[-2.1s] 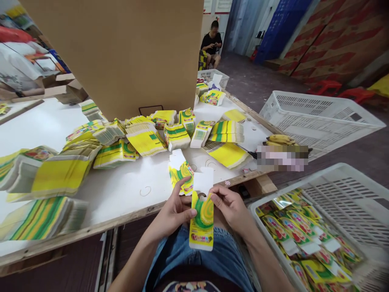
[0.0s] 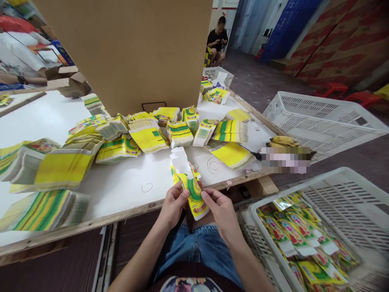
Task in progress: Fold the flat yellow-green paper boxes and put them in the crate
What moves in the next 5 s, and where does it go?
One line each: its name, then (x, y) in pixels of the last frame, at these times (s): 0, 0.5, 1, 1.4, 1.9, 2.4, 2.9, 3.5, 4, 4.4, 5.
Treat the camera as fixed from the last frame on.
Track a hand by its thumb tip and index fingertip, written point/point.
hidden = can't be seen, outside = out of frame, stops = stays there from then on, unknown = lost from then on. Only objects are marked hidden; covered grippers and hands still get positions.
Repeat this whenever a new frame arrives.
yellow-green paper box: (193, 193) (200, 198) (206, 216) (205, 208) (214, 212) hidden hidden hidden hidden hidden hidden
yellow-green paper box: hidden (183, 171) (183, 171) (183, 171) (183, 171) (186, 172) (196, 187) (196, 190) (201, 194) (207, 222) (207, 207)
left hand: (190, 191)/(195, 182) (196, 196)/(190, 177) (203, 208)/(200, 185) (203, 204)/(205, 186) (213, 206)/(211, 189) (189, 189)/(193, 182) (189, 186)/(192, 174) (193, 194)/(198, 183) (197, 195)/(188, 173) (202, 211)/(197, 192) (205, 204)/(206, 185)
right hand: (201, 193)/(199, 191) (205, 195)/(206, 179) (217, 189)/(215, 186) (207, 198)/(207, 186) (219, 193)/(215, 190) (208, 178)/(209, 172) (206, 186)/(205, 182) (202, 192)/(200, 190) (205, 194)/(210, 177) (214, 194)/(211, 197) (210, 198)/(208, 186)

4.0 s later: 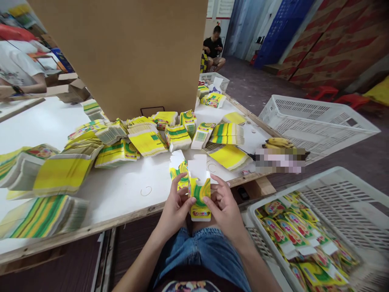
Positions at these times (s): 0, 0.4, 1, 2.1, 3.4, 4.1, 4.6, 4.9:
yellow-green paper box: (199, 195) (205, 220) (205, 207) hidden hidden hidden hidden hidden
yellow-green paper box: (178, 169) (178, 169) (178, 169) (186, 173) (198, 209) (201, 202) (208, 208) (285, 201)
left hand: (196, 196)/(187, 175) (201, 212)/(196, 194) (204, 206)/(204, 187) (189, 192)/(190, 181) (196, 205)/(192, 187) (202, 203)/(200, 185) (210, 206)/(207, 187) (194, 193)/(193, 180)
right hand: (204, 196)/(209, 179) (212, 195)/(210, 199) (209, 199)/(207, 188) (199, 176)/(199, 171) (206, 194)/(203, 187) (205, 197)/(204, 185) (209, 192)/(206, 188) (263, 193)/(267, 187)

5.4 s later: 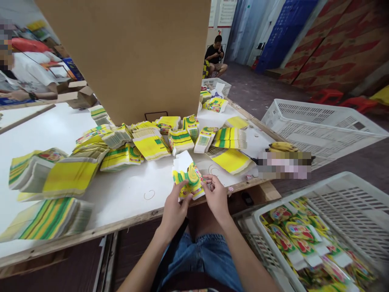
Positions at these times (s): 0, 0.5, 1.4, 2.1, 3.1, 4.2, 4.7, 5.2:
yellow-green paper box: (189, 178) (195, 195) (205, 214) (203, 208) (249, 207) hidden hidden hidden
yellow-green paper box: hidden hidden (184, 175) (184, 175) (184, 175) (199, 195) (198, 192) (202, 199)
left hand: (190, 193)/(189, 182) (190, 192)/(197, 184) (201, 210)/(196, 192) (204, 207)/(198, 190) (208, 202)/(204, 184) (194, 196)/(200, 187) (195, 190)/(194, 185) (197, 199)/(187, 182)
right hand: (202, 182)/(203, 177) (203, 196)/(202, 193) (209, 198)/(207, 192) (210, 199)/(208, 187) (256, 197)/(255, 187) (207, 195)/(205, 189) (204, 198)/(203, 200) (209, 197)/(210, 183)

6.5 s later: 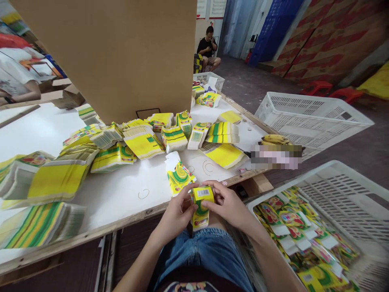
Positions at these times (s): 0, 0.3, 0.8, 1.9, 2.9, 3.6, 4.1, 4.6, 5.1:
yellow-green paper box: (202, 206) (202, 207) (221, 207) hidden hidden hidden hidden hidden hidden
yellow-green paper box: (179, 174) (179, 174) (179, 174) (190, 192) (196, 212) (199, 206) (204, 207) hidden hidden
yellow-green paper box: hidden hidden hidden hidden (178, 173) (178, 173) (178, 173) (182, 175) (188, 183)
left hand: (201, 207)/(201, 184) (202, 207)/(201, 184) (208, 203)/(206, 182) (185, 191)/(190, 182) (195, 207)/(190, 186) (199, 204)/(198, 183) (207, 206)/(204, 186) (190, 193)/(188, 179) (179, 184)/(179, 174)
right hand: (205, 200)/(202, 185) (205, 199)/(202, 185) (232, 193)/(225, 186) (197, 192)/(194, 189) (204, 192)/(202, 198) (201, 198)/(198, 184) (206, 190)/(201, 184) (226, 184)/(224, 180) (200, 182)/(199, 179)

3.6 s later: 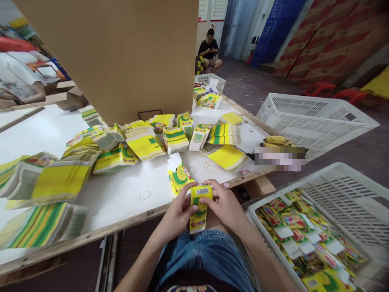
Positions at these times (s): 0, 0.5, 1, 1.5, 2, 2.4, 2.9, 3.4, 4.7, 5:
yellow-green paper box: (179, 174) (179, 174) (183, 176) (189, 185) (188, 191) (192, 192) (196, 214) (196, 207) hidden hidden
yellow-green paper box: hidden hidden hidden hidden hidden hidden (176, 175) (176, 175) (179, 178) (184, 179)
left hand: (200, 206)/(199, 185) (209, 208)/(205, 188) (191, 195)/(189, 180) (180, 185)/(180, 176) (186, 189)/(190, 180) (189, 189)/(179, 176) (194, 206)/(190, 189) (196, 204)/(194, 187) (184, 198)/(184, 184) (180, 191)/(176, 177)
right hand: (202, 199)/(199, 186) (207, 192)/(202, 185) (227, 186)/(225, 181) (201, 184)/(200, 180) (194, 193)/(192, 189) (195, 194)/(197, 193) (203, 192)/(202, 192) (203, 194)/(199, 186) (197, 183)/(197, 175) (196, 179)/(197, 176)

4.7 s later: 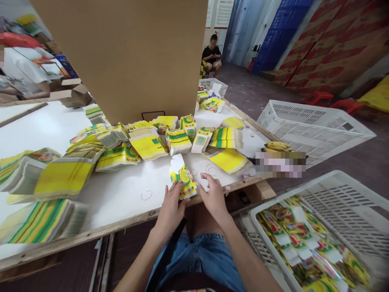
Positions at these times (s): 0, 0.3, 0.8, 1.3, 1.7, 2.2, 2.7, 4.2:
yellow-green paper box: (183, 179) (188, 180) (191, 190) (191, 195) (193, 192) (195, 197) (199, 215) (206, 213)
left hand: (187, 199)/(187, 185) (183, 192)/(179, 178) (187, 191)/(190, 183) (188, 198)/(194, 186) (190, 190)/(190, 184) (191, 191)/(189, 187) (194, 209)/(192, 189) (207, 210)/(205, 188)
right hand: (200, 184)/(200, 177) (199, 181)/(200, 177) (200, 192)/(199, 188) (198, 196)/(196, 192) (197, 195)/(198, 200) (198, 195)/(201, 189) (204, 197)/(202, 190) (210, 196)/(205, 191)

